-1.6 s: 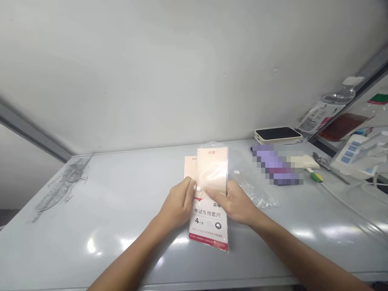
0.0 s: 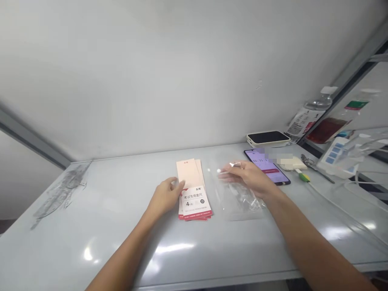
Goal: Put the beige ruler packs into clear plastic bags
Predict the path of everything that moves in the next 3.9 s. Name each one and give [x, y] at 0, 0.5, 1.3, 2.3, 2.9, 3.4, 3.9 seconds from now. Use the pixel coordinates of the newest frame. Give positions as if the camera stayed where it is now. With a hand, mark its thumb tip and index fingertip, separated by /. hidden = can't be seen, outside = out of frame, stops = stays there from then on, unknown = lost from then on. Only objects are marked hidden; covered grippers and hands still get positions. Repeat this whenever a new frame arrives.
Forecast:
beige ruler pack card: [192, 187] [185, 189] [175, 193] [164, 185] [158, 187] stops
clear plastic snap bag: [233, 185] [214, 200] [206, 209] [197, 195] [198, 193] [198, 193] [203, 195]
left hand: [184, 181]/[179, 181] [180, 183]/[174, 190] [177, 181]/[172, 188] [163, 180]/[159, 182] [153, 170]/[148, 176] [159, 172]/[151, 182] [163, 175]/[154, 182]
right hand: [224, 167]/[226, 171] [202, 182]/[205, 186] [195, 188]/[197, 192] [196, 181]/[197, 178] [208, 167]/[212, 174] [218, 168]/[226, 181] [200, 200]/[214, 195]

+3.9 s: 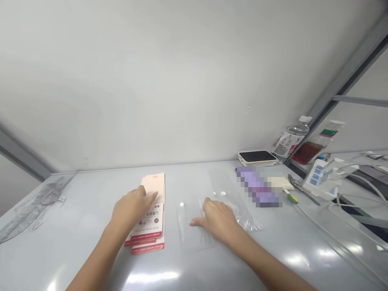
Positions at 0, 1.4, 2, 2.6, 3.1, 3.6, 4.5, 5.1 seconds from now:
beige ruler pack card: [150, 205] [144, 190] [173, 193] [159, 184] [179, 201] [180, 205] [194, 213] [200, 219]
clear plastic snap bag: [196, 217] [219, 199] [213, 200] [209, 203] [207, 202] [210, 201] [201, 211] [206, 217]
left hand: [155, 193]/[145, 200] [147, 183]/[143, 188] [169, 189]/[169, 192] [158, 188]/[155, 199] [176, 197]/[179, 196] [175, 199]/[176, 206] [187, 209]/[184, 214] [187, 210]/[192, 218]
right hand: [192, 222]/[207, 217] [220, 183]/[217, 172] [208, 198]/[202, 181] [212, 190]/[200, 183] [211, 190]/[203, 178] [211, 195]/[204, 178] [202, 202]/[193, 199] [203, 199]/[196, 200]

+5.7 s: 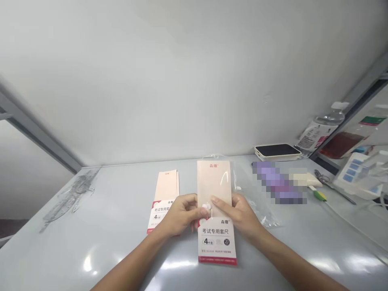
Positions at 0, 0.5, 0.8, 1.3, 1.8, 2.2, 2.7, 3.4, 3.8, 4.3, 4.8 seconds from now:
beige ruler pack card: [215, 211] [216, 214] [216, 217] [220, 223] [197, 194] [206, 186] [209, 198] stops
beige ruler pack card: [164, 200] [164, 200] [164, 200] [164, 200] [164, 200] [164, 200] [164, 200] [163, 201] [162, 201] [161, 198] [190, 206]
clear plastic snap bag: [218, 209] [217, 210] [216, 214] [222, 222] [198, 192] [207, 186] [209, 198] stops
clear plastic snap bag: [257, 201] [257, 201] [257, 201] [257, 201] [257, 201] [257, 201] [257, 201] [255, 198] [238, 190] [219, 215] [219, 196]
left hand: [209, 211]/[207, 211] [212, 216]/[210, 220] [212, 222]/[207, 224] [215, 231]/[205, 235] [194, 190]/[195, 195] [202, 199]/[200, 205] [177, 185]/[165, 190] [171, 198]/[156, 198] [174, 194]/[157, 195] [165, 187]/[154, 190] [188, 185]/[189, 182]
right hand: [213, 199]/[210, 205] [211, 205]/[204, 211] [213, 211]/[206, 216] [217, 226]/[202, 225] [211, 203]/[205, 201] [215, 192]/[216, 181] [248, 179]/[258, 182] [251, 185]/[260, 186] [244, 172]/[242, 177] [212, 190]/[207, 194] [221, 186]/[220, 189]

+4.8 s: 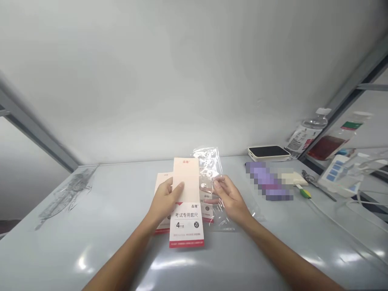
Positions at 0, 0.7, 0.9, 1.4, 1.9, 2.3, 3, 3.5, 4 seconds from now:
beige ruler pack card: [186, 201] [184, 197] [185, 202] [182, 198] [180, 196] [182, 196] [197, 190] [201, 200] [204, 201]
clear plastic snap bag: [213, 190] [214, 190] [215, 194] [214, 199] [210, 198] [207, 197] [216, 192] [211, 196] [203, 198]
left hand: [185, 182]/[185, 180] [181, 181]/[182, 174] [184, 184]/[186, 178] [182, 182]/[181, 184] [180, 181]/[178, 183] [180, 182]/[179, 182] [190, 192]/[192, 200] [196, 195]/[195, 202] [194, 194]/[181, 205]
right hand: [215, 183]/[215, 186] [221, 178]/[222, 184] [218, 180]/[216, 179] [213, 185]/[205, 179] [209, 189]/[203, 184] [207, 191]/[200, 186] [215, 184]/[212, 182] [209, 191]/[204, 190] [206, 196]/[203, 198]

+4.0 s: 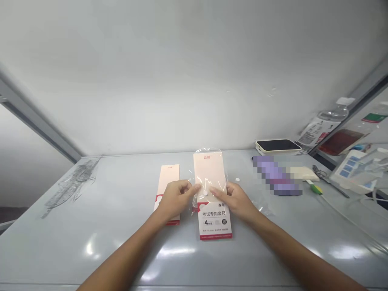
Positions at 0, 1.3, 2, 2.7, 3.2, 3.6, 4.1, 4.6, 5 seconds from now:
beige ruler pack card: [211, 194] [212, 200] [205, 193] [204, 188] stops
beige ruler pack card: [167, 192] [167, 192] [167, 192] [172, 198] [176, 189] [178, 182] [198, 202] [192, 185] [190, 190]
clear plastic snap bag: [252, 191] [252, 191] [252, 191] [252, 191] [254, 192] [250, 184] [228, 189] [223, 183] [227, 182]
left hand: [200, 187]/[186, 198] [205, 195]/[205, 203] [200, 184]/[194, 196] [180, 193]/[163, 191] [172, 178]/[166, 183] [179, 170]/[179, 175] [198, 184]/[195, 196] [190, 177]/[193, 176] [189, 177]/[191, 180]
right hand: [212, 189]/[209, 192] [213, 192]/[209, 196] [212, 191]/[208, 192] [233, 178]/[236, 180] [240, 187]/[257, 186] [242, 168]/[256, 179] [227, 188]/[235, 200] [233, 177]/[220, 171] [235, 173]/[222, 168]

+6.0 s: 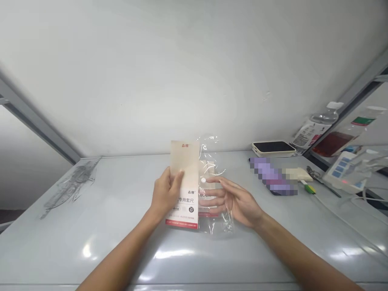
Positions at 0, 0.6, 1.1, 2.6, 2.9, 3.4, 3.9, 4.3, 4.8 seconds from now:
beige ruler pack card: [184, 184] [183, 183] [188, 186] [207, 188] [209, 187] [212, 190] [211, 193] [205, 182] [204, 188]
clear plastic snap bag: [215, 186] [214, 185] [213, 186] [207, 186] [209, 185] [211, 187] [210, 190] [206, 181] [205, 187]
left hand: [184, 174]/[176, 184] [182, 173]/[173, 183] [183, 174]/[183, 174] [201, 191]/[193, 201] [202, 192]/[197, 199] [205, 194]/[203, 197] [204, 197]/[199, 207] [193, 180]/[190, 180] [194, 186]/[187, 194]
right hand: [220, 181]/[207, 181] [215, 187]/[202, 182] [209, 192]/[200, 188] [207, 198]/[200, 194] [208, 199]/[201, 196] [210, 204]/[200, 197] [209, 209]/[200, 205] [213, 189]/[207, 189] [217, 191]/[224, 200]

